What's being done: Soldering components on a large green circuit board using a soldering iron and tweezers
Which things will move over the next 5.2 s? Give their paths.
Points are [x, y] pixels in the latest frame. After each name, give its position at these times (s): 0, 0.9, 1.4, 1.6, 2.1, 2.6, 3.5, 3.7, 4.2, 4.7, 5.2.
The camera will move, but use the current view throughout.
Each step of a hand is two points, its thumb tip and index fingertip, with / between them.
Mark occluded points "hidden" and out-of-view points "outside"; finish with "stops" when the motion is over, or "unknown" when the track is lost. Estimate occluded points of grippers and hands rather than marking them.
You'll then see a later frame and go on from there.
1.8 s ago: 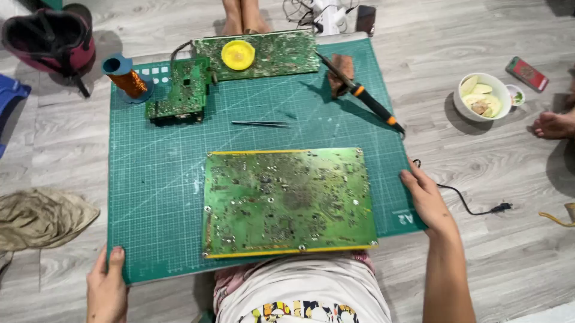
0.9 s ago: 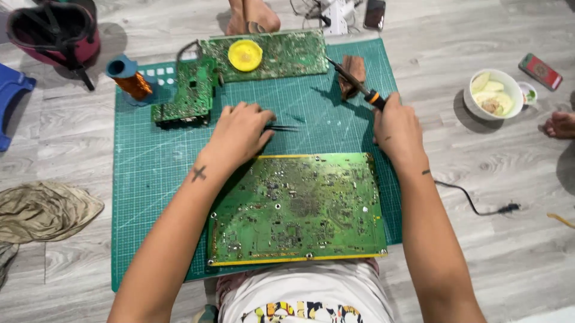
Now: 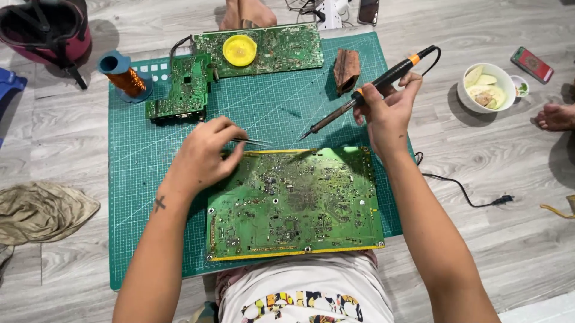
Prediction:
black and orange soldering iron: [370, 89] [354, 124] [354, 124] [353, 128] [354, 124] [357, 127] [431, 161] [432, 162] [435, 169] [396, 156] [371, 112]
metal tweezers: [247, 141] [254, 141] [244, 138] [244, 138] [244, 138] [247, 140] [92, 212] [90, 210] [146, 213] [192, 172] [208, 124]
large green circuit board with yellow edges: [294, 203] [294, 203] [294, 203] [294, 203] [294, 203] [294, 203] [294, 203] [294, 203] [294, 203] [293, 200] [285, 175]
left hand: [242, 144]/[242, 139] [249, 143]/[252, 141] [245, 284]/[246, 268] [225, 312]/[246, 306] [282, 259]/[261, 210] [234, 144]/[237, 139] [121, 216]/[114, 230] [124, 215]/[117, 225] [160, 209]/[158, 194] [212, 186]/[203, 192] [202, 133]/[201, 138]
right hand: [372, 84]/[399, 81] [334, 117]/[341, 133] [335, 120]/[329, 130] [336, 125]/[330, 134] [335, 121]/[330, 130] [339, 124]/[336, 134] [442, 145]/[424, 152] [446, 147]/[427, 155] [443, 154]/[428, 164] [399, 139]/[385, 152] [359, 94]/[353, 111]

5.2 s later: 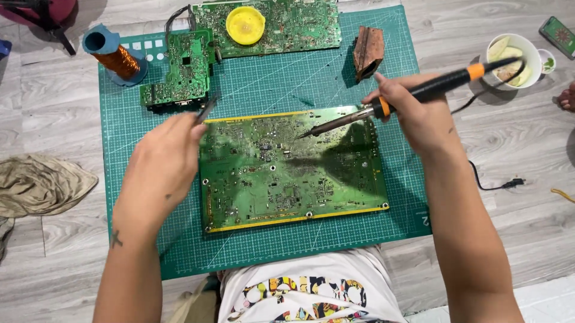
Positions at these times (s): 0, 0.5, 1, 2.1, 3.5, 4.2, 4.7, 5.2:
black and orange soldering iron: [395, 101] [381, 104] [375, 105] stops
metal tweezers: [206, 111] [261, 140] [265, 138] [267, 140] [267, 134] stops
left hand: [198, 124]/[198, 128] [257, 136]/[255, 130] [256, 140]/[250, 140] [261, 138]/[256, 138] [261, 134]/[257, 133] [256, 133]/[253, 132] [256, 135]/[252, 131] [255, 132]/[254, 135]
right hand: [383, 80]/[373, 99] [366, 90]/[361, 103] [362, 92]/[357, 105] [360, 95]/[356, 106] stops

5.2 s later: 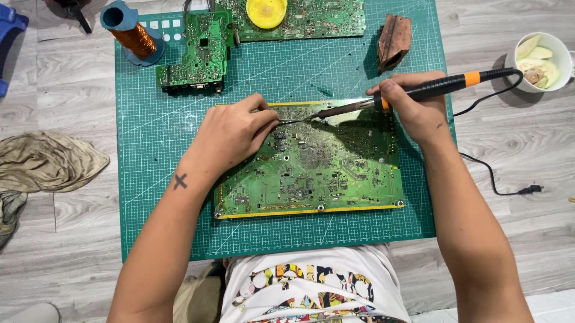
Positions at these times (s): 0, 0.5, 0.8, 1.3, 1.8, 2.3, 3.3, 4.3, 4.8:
right hand: [383, 83]/[373, 95] [381, 83]/[372, 97] [381, 84]/[373, 97] [381, 85]/[373, 97] [392, 81]/[383, 93] [391, 78]/[381, 92] [391, 77]/[382, 86] [383, 83]/[377, 94] [383, 89]/[375, 98]

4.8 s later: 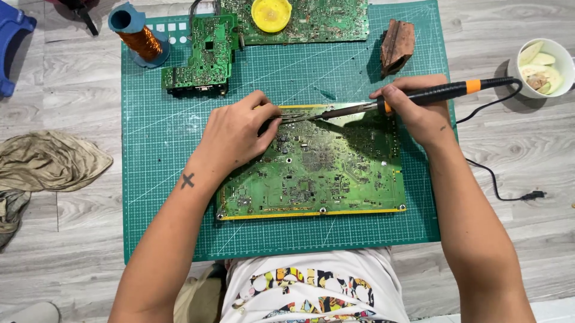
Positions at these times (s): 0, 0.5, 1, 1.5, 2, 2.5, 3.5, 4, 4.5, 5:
black and orange soldering iron: [400, 100] [419, 106] [408, 114] [416, 107] [399, 107] [402, 107] [397, 104] [401, 102] [395, 101] [403, 103]
metal tweezers: [283, 119] [275, 122] [292, 142] [272, 129] [282, 130] [270, 125] [273, 123] [281, 126] [279, 124] [275, 122]
left hand: [274, 121]/[274, 115] [271, 124]/[272, 118] [282, 138]/[284, 137] [264, 125]/[265, 121] [273, 131]/[266, 130] [265, 125]/[260, 123] [264, 123]/[258, 123] [272, 125]/[267, 126] [268, 124]/[263, 125] [265, 123]/[262, 124]
right hand: [385, 91]/[378, 100] [416, 92]/[406, 100] [400, 105]/[392, 108] [410, 96]/[402, 102] [386, 95]/[378, 105] [392, 94]/[382, 104] [386, 92]/[377, 101] [390, 89]/[381, 98] [384, 88]/[376, 99] [390, 86]/[381, 96]

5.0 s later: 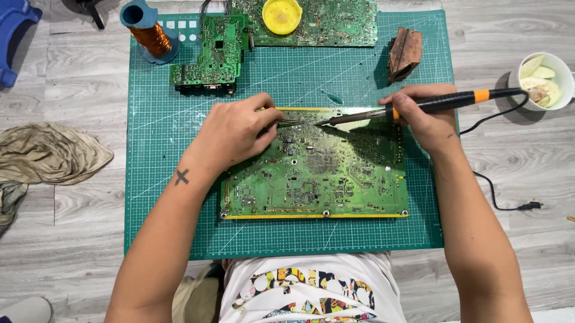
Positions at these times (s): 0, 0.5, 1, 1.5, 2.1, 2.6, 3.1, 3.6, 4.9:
black and orange soldering iron: [408, 109] [408, 108] [400, 112] [408, 110] [406, 112] [407, 116] [402, 114] [409, 111] [424, 107]
metal tweezers: [282, 123] [277, 126] [288, 128] [280, 125] [290, 128] [290, 131] [285, 125] [283, 124] [300, 128]
left hand: [272, 123]/[269, 124] [271, 123]/[262, 125] [278, 129]/[275, 130] [274, 127]/[271, 127] [280, 128]/[278, 128] [279, 126]/[279, 127] [276, 125]/[275, 125] [272, 124]/[269, 124] [291, 126]/[294, 121]
right hand: [396, 92]/[386, 101] [397, 94]/[387, 103] [388, 99]/[380, 108] [397, 96]/[389, 106] [394, 99]/[385, 108] [393, 106]/[385, 111] [391, 102]/[379, 107] [399, 99]/[387, 107] [419, 93]/[401, 99]

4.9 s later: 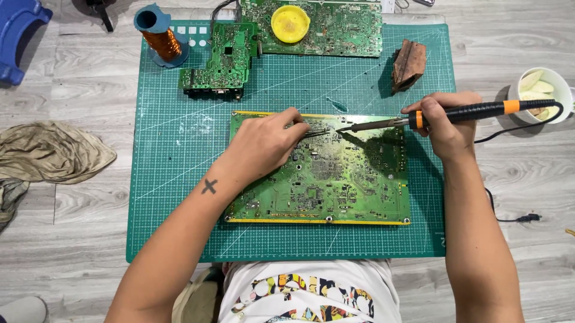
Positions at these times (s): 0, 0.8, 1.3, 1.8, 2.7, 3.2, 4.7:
black and orange soldering iron: [431, 117] [548, 121] [532, 119] [429, 126] [412, 125] stops
metal tweezers: [307, 134] [276, 116] [278, 119] [286, 133] [287, 135] [285, 135] [289, 139]
left hand: [299, 131]/[302, 126] [264, 119]/[264, 109] [266, 119]/[266, 113] [280, 132]/[276, 125] [279, 135]/[274, 131] [278, 135]/[276, 128] [279, 139]/[279, 135]
right hand: [427, 103]/[408, 108] outside/[556, 105] outside/[550, 102] [420, 107]/[408, 120] [405, 108]/[391, 120] [407, 108]/[394, 120] [402, 110]/[388, 121]

